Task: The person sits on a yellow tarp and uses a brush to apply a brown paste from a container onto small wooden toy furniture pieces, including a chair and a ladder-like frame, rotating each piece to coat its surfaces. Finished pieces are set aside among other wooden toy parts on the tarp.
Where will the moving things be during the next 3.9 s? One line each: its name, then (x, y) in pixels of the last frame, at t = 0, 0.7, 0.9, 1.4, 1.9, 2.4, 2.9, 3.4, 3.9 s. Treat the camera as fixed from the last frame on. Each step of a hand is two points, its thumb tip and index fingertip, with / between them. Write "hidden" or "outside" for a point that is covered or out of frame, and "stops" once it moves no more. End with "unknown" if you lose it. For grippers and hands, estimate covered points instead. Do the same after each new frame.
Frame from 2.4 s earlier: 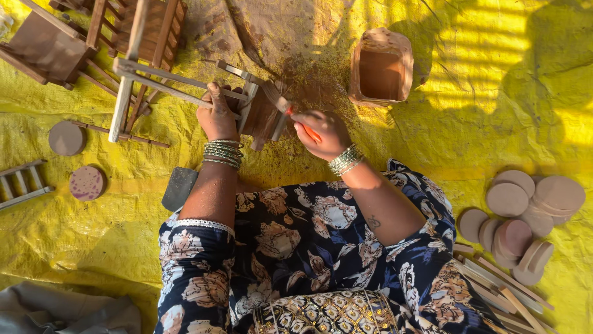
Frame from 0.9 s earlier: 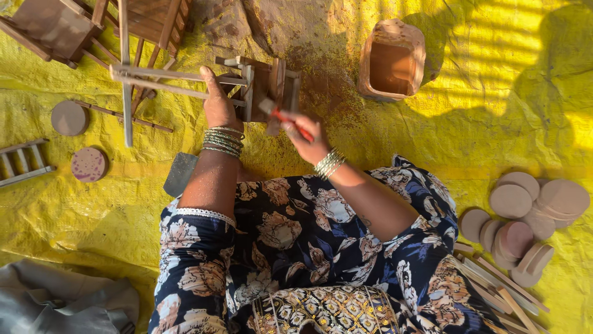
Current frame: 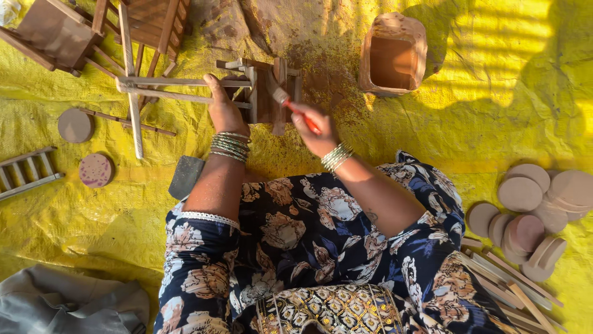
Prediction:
paintbrush with orange handle: (293, 107) (285, 146) (293, 132) (296, 130) (291, 134) (298, 128) (301, 118) (311, 88) (312, 85)
left hand: (203, 78)/(234, 76) (204, 82)/(230, 78) (200, 81)/(224, 76) (208, 79)/(232, 75) (208, 79)/(234, 72) (196, 84)/(224, 75) (186, 84)/(214, 74) (197, 80)/(227, 73) (185, 81)/(220, 78)
right hand: (296, 119)/(293, 111) (286, 148)/(284, 143) (298, 139)/(295, 137) (300, 132)/(298, 134) (296, 143)/(293, 139) (303, 137)/(301, 135) (311, 132)/(306, 126) (318, 104)/(316, 94) (323, 99)/(318, 92)

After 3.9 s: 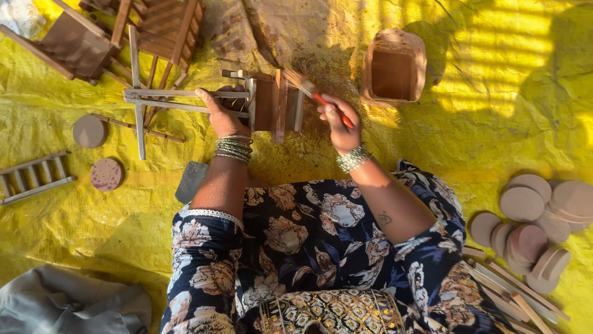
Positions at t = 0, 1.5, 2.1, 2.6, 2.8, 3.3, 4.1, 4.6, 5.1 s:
paintbrush with orange handle: (317, 96) (422, 80) (374, 89) (327, 114) (314, 87) (317, 97) (323, 126) (330, 122) (331, 115)
left hand: (197, 91)/(230, 89) (234, 85)/(243, 87) (218, 82)/(238, 84) (216, 83)/(238, 85) (221, 82)/(241, 85) (214, 85)/(240, 86) (212, 87)/(238, 82) (211, 86)/(236, 81) (209, 87)/(237, 86)
right hand: (328, 110)/(323, 103) (435, 70)/(430, 72) (386, 84)/(377, 81) (337, 108)/(331, 107) (327, 101)/(323, 92) (331, 108)/(324, 102) (335, 119)/(328, 121) (339, 118)/(331, 119) (342, 116)/(336, 115)

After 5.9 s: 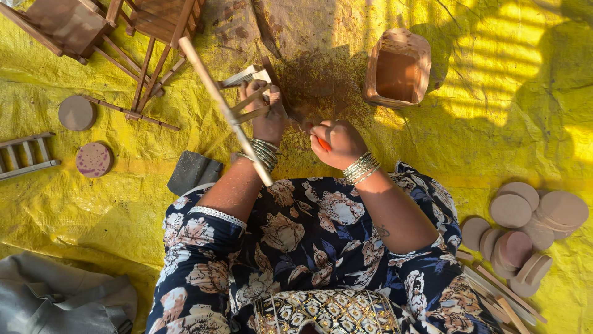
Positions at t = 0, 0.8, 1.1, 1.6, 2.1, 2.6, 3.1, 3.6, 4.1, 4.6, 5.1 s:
wooden toy cart with pale shafts and crossbar: (257, 97) (237, 84) (237, 89) (239, 91) (243, 92) (246, 88) (248, 87) (252, 86) (247, 89) (227, 82) (235, 83)
paintbrush with orange handle: (313, 134) (329, 111) (337, 112) (334, 105) (332, 107) (328, 99) (327, 103) (344, 99) (334, 90) (299, 123) (318, 102)
left hand: (274, 91)/(264, 83) (209, 68)/(224, 67) (202, 75)/(220, 75) (208, 76)/(226, 79) (211, 75)/(227, 82) (225, 73)/(226, 82) (234, 74)/(228, 83) (239, 76)/(231, 78) (235, 89)/(235, 78) (203, 85)/(207, 76) (205, 86)/(212, 82)
right hand: (311, 136)/(313, 134) (341, 120)/(335, 115) (346, 117)/(341, 114) (342, 114)/(338, 110) (342, 113)/(338, 108) (341, 105)/(335, 99) (345, 107)/(338, 102) (362, 98)/(354, 98) (341, 101)/(341, 90) (302, 136)/(299, 127) (322, 121)/(322, 109)

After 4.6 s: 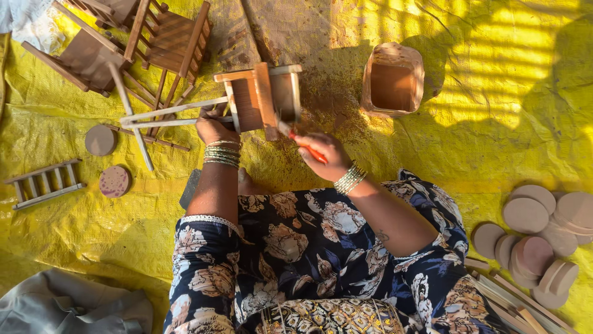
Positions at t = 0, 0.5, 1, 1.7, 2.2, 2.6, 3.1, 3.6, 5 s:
wooden toy cart with pale shafts and crossbar: (232, 105) (239, 105) (213, 101) (241, 105) (252, 110) (255, 113) (253, 116) (248, 114) (251, 110)
paintbrush with orange handle: (296, 138) (312, 117) (300, 130) (299, 125) (297, 141) (308, 123) (320, 128) (287, 152) (379, 95)
left hand: (210, 109)/(213, 101) (212, 110)/(218, 105) (198, 114)/(200, 106) (242, 110)/(237, 95) (256, 104)/(256, 92) (237, 107)/(254, 104) (218, 100)/(242, 109) (167, 107)/(196, 106) (185, 101)/(198, 102)
right hand: (301, 150)/(297, 142) (317, 135)/(316, 124) (303, 147)/(300, 136) (308, 140)/(305, 126) (304, 152)/(300, 143) (318, 133)/(314, 124) (325, 137)/(321, 130) (295, 166)/(290, 153) (378, 102)/(377, 94)

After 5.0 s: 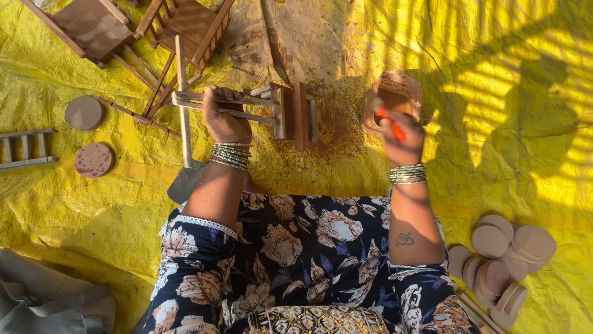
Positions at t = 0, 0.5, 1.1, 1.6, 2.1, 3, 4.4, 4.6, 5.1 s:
wooden toy cart with pale shafts and crossbar: (266, 110) (274, 112) (269, 94) (274, 91) (278, 96) (307, 126) (310, 134) stops
paintbrush with orange handle: (385, 117) (408, 115) (414, 114) (416, 114) (415, 114) (342, 137) (352, 129) (370, 130) (374, 129)
left hand: (203, 90)/(215, 93) (225, 94)/(229, 95) (245, 98)/(220, 89) (263, 96)/(239, 82) (277, 101)/(256, 88) (319, 142)/(317, 123) (316, 156)/(322, 137) (316, 158)/(323, 136) (316, 149)/(316, 131)
right hand: (383, 123)/(384, 116) (411, 114)/(412, 112) (418, 115)/(418, 110) (421, 113)/(421, 110) (420, 114)/(418, 110) (353, 140)/(351, 137) (364, 133)/(362, 130) (375, 132)/(373, 129) (380, 127)/(377, 126)

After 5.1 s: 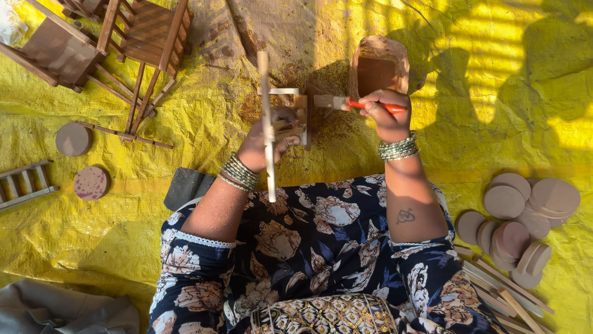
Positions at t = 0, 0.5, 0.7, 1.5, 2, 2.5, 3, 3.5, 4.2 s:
wooden toy cart with pale shafts and crossbar: (285, 121) (269, 111) (273, 114) (266, 108) (261, 96) (261, 95) (256, 90) (250, 86) (264, 89)
paintbrush with orange handle: (358, 105) (333, 117) (321, 114) (311, 124) (326, 109) (327, 118) (310, 121) (322, 107) (311, 113)
left hand: (296, 138)/(293, 120) (281, 124)/(269, 104) (287, 130)/(275, 111) (280, 123)/(266, 104) (258, 110)/(237, 89) (258, 109)/(237, 91) (254, 102)/(232, 88) (249, 98)/(224, 86) (259, 105)/(237, 89)
right hand: (364, 102)/(360, 102) (339, 116)/(337, 112) (329, 119)/(326, 114) (324, 136)/(317, 129) (332, 116)/(329, 110) (339, 115)/(333, 116) (320, 128)/(319, 123) (323, 120)/(321, 112) (319, 119)/(316, 114)

